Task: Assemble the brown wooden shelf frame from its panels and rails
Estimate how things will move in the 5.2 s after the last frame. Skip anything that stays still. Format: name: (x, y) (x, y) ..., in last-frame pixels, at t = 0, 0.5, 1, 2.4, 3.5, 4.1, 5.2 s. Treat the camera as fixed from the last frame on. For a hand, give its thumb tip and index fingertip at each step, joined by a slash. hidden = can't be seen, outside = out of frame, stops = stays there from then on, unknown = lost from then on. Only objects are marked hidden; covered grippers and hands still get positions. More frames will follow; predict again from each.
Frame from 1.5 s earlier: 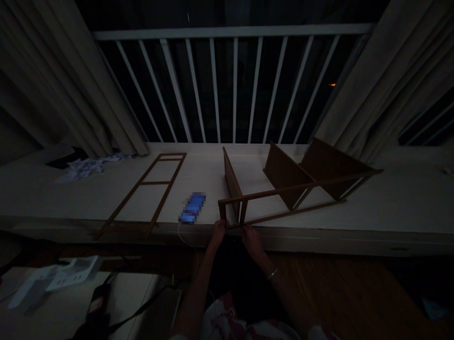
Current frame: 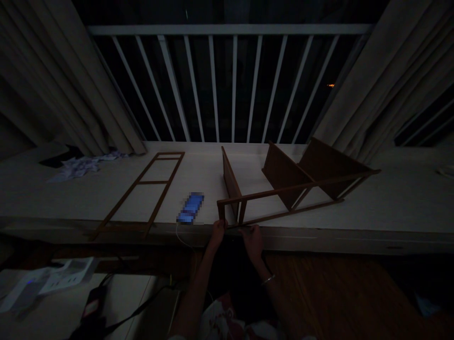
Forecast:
small metal hex key: (241, 230) (239, 233) (239, 232) (238, 233) (238, 233) (240, 241) (239, 234)
right hand: (243, 231)/(249, 231) (239, 229)/(238, 235) (240, 231)/(241, 231) (239, 229)/(237, 232) (238, 228)/(236, 232) (241, 238)/(239, 245) (239, 229)/(237, 235)

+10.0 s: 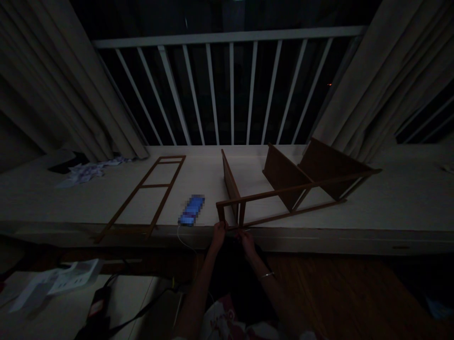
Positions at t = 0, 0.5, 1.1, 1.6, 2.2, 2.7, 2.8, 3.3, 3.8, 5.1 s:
small metal hex key: (239, 234) (240, 236) (242, 242) (244, 225) (243, 209) (245, 211) (246, 212) (241, 214) stops
left hand: (222, 221)/(226, 230) (222, 221)/(226, 230) (222, 221)/(226, 229) (222, 221)/(228, 226) (223, 213)/(217, 202) (237, 202)/(236, 197) (237, 202)/(236, 201) (237, 203)/(237, 205) (236, 202)/(237, 203) (234, 203)/(235, 204)
right hand: (239, 230)/(236, 234) (240, 231)/(238, 238) (244, 238)/(241, 244) (244, 226)/(242, 224) (245, 210)/(245, 209) (250, 211)/(249, 211) (251, 212)/(250, 211) (247, 213)/(241, 218) (244, 211)/(242, 220) (245, 209)/(244, 217)

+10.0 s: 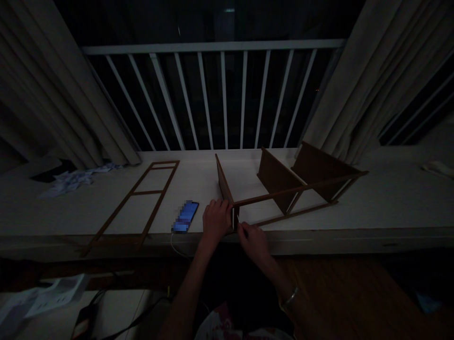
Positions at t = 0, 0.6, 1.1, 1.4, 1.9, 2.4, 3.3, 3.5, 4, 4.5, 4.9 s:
small metal hex key: (238, 223) (238, 242) (237, 241) (236, 242) (236, 242) (236, 241) (236, 241) (236, 240) (236, 241) (235, 243) (236, 246)
right hand: (241, 226)/(241, 233) (239, 242)/(236, 248) (239, 241)/(236, 247) (238, 240)/(236, 247) (238, 242)/(236, 246) (237, 242)/(236, 246) (238, 244)/(238, 246) (237, 244)/(238, 247) (236, 241)/(235, 246) (237, 242)/(234, 249) (239, 246)/(236, 246)

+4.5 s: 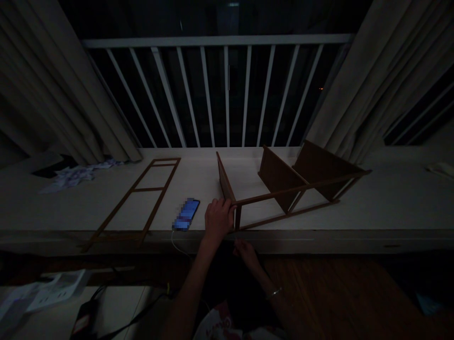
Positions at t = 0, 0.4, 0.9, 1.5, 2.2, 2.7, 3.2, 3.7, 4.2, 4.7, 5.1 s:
right hand: (238, 241)/(235, 248) (240, 245)/(237, 245) (237, 237)/(235, 237) (237, 236)/(236, 238) (237, 238)/(236, 243) (240, 239)/(240, 242) (243, 239)/(242, 237) (238, 236)/(235, 242) stops

